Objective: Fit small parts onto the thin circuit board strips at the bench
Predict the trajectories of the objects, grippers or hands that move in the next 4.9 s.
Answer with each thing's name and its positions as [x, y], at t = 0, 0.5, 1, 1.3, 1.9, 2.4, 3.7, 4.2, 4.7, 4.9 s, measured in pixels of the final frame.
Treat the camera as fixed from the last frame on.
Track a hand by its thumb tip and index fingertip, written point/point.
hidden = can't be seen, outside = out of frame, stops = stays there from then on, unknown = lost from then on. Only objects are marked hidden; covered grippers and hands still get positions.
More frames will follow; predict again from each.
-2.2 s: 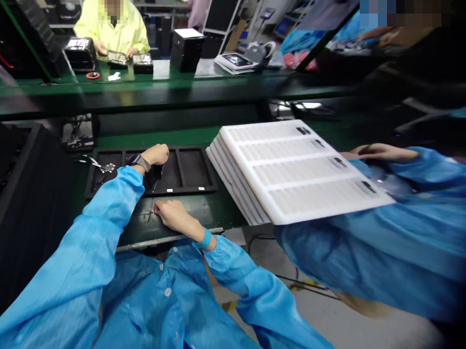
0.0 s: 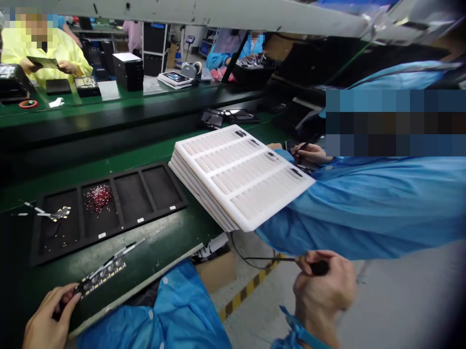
circuit board strip with flex cable: [102, 269] [103, 268] [91, 271] [65, 258] [98, 222] [108, 222] [114, 227] [114, 227] [110, 228] [72, 230]
left hand: [79, 293]/[76, 289] [87, 294]/[82, 291] [78, 289]/[78, 290] [53, 278]/[50, 278] [101, 223]/[106, 214] [107, 223]/[113, 219] [113, 227]/[116, 224] [114, 227]/[116, 225] [111, 230]/[112, 227] [66, 227]/[67, 221]
right hand: [324, 247]/[318, 255] [145, 202]/[144, 205] [131, 185]/[128, 188] [137, 184]/[135, 186] [123, 203]/[125, 208] [114, 216]/[122, 219] [111, 230]/[120, 233] [112, 230]/[118, 231] [111, 231]/[115, 231] [108, 209]/[108, 208]

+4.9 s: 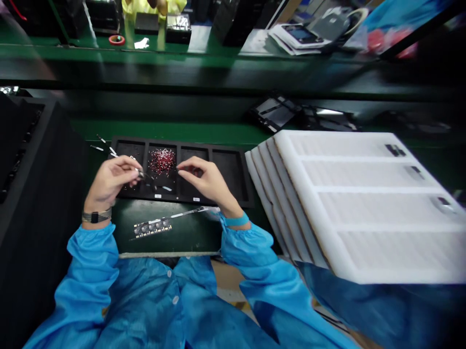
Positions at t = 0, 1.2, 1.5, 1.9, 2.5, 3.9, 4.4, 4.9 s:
circuit board strip with flex cable: [144, 177] [148, 166] [150, 165] [150, 167] [150, 168] [152, 165] [236, 53] [239, 88]
left hand: [142, 174]/[141, 168] [150, 165]/[142, 162] [152, 166]/[142, 163] [154, 166]/[143, 165] [153, 167]/[143, 165] [155, 168]/[144, 162] [197, 83]/[205, 76] [216, 107]/[221, 110]
right hand: [175, 171]/[173, 170] [154, 170]/[154, 173] [155, 170]/[155, 172] [156, 172]/[155, 175] [155, 171]/[155, 175] [152, 172]/[154, 171] [236, 157]/[230, 161] [241, 158]/[234, 161]

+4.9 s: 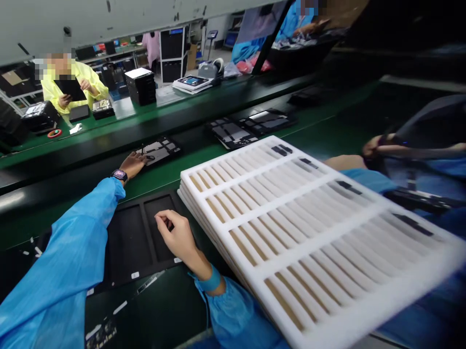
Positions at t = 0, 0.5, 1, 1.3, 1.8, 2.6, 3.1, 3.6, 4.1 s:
circuit board strip with flex cable: [146, 152] hidden hidden hidden hidden [95, 198] [95, 198] [95, 198] hidden
circuit board strip with flex cable: [43, 257] [43, 257] [43, 257] [43, 257] [43, 257] [43, 257] [43, 261] [23, 248] hidden
open black tablet chassis: [158, 150] [151, 154] [150, 167] [151, 170] [133, 177] [96, 192] stops
left hand: [142, 165]/[149, 165] [130, 153]/[124, 150] [134, 164]/[126, 168] [168, 159]/[163, 145] [146, 150]/[137, 155] [44, 277]/[45, 274] [52, 278]/[56, 275] [13, 241]/[25, 237] [162, 115]/[161, 117]
right hand: [158, 218]/[154, 221] [158, 218]/[154, 222] [157, 217]/[154, 221] [158, 217]/[155, 222] [159, 218]/[154, 222] [144, 231]/[148, 231] [145, 231]/[148, 232] [149, 227]/[147, 230] [151, 224]/[147, 227]

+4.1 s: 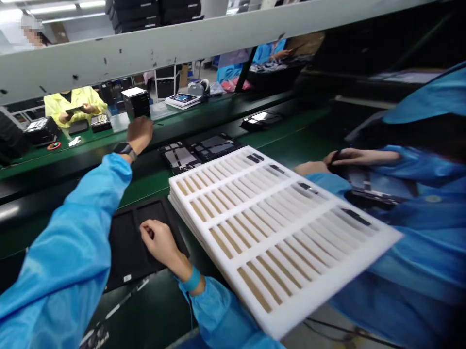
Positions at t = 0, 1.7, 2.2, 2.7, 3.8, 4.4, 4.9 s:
open black tablet chassis: [178, 157] [178, 157] [159, 167] [156, 170] [140, 170] stops
small black oblong part: [356, 216] hidden hidden hidden [367, 212] [341, 210] [288, 269]
left hand: [151, 131]/[151, 133] [71, 270]/[80, 258] [156, 177]/[154, 176] [142, 165]/[143, 164] unknown
right hand: [143, 229]/[139, 233] [295, 178]/[290, 184] unknown

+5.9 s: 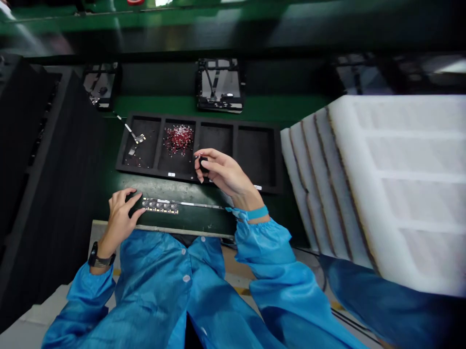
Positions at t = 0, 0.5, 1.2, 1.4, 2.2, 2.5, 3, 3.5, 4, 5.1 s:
circuit board strip with flex cable: hidden [160, 201] [163, 197] [163, 196] [187, 178] [186, 178] [186, 181] [187, 183] [186, 181] [177, 171]
panel of small circuit boards: [160, 206] [165, 203] [170, 200] stops
left hand: [140, 206]/[141, 195] [148, 206]/[150, 202] [152, 203]/[149, 208] [147, 201]/[146, 203] [188, 170]/[189, 167] [189, 171]/[188, 170] [189, 174]/[189, 172] [192, 175]/[189, 173] [190, 172]/[188, 173] [176, 161]/[172, 157]
right hand: [199, 163]/[195, 156] [194, 165]/[193, 162] [189, 167]/[192, 169] [189, 168]/[191, 172] [189, 170]/[190, 174] [188, 171]/[189, 175] [189, 176]/[189, 179] [190, 179]/[190, 181] [187, 176]/[188, 178] [196, 155]/[198, 160]

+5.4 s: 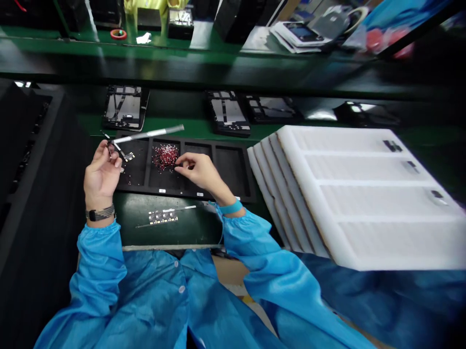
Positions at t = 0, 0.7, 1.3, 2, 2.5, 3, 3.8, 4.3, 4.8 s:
circuit board strip with flex cable: [127, 139] [120, 142] [132, 145] [154, 154] [154, 157] [158, 156] [160, 157] [147, 91] hidden
left hand: [110, 145]/[105, 143] [116, 151]/[108, 149] [134, 154]/[127, 149] [156, 162]/[149, 158] [159, 162]/[150, 160] [162, 165]/[151, 163] [163, 163]/[153, 162] [158, 104]/[155, 95] [166, 119]/[174, 114]
right hand: [174, 168]/[177, 166] [160, 169]/[159, 170] [161, 155]/[164, 156] [155, 167]/[158, 171] [157, 168]/[161, 172] [158, 169]/[160, 171] [162, 169]/[161, 171] [213, 154]/[214, 149] [220, 156]/[222, 153]

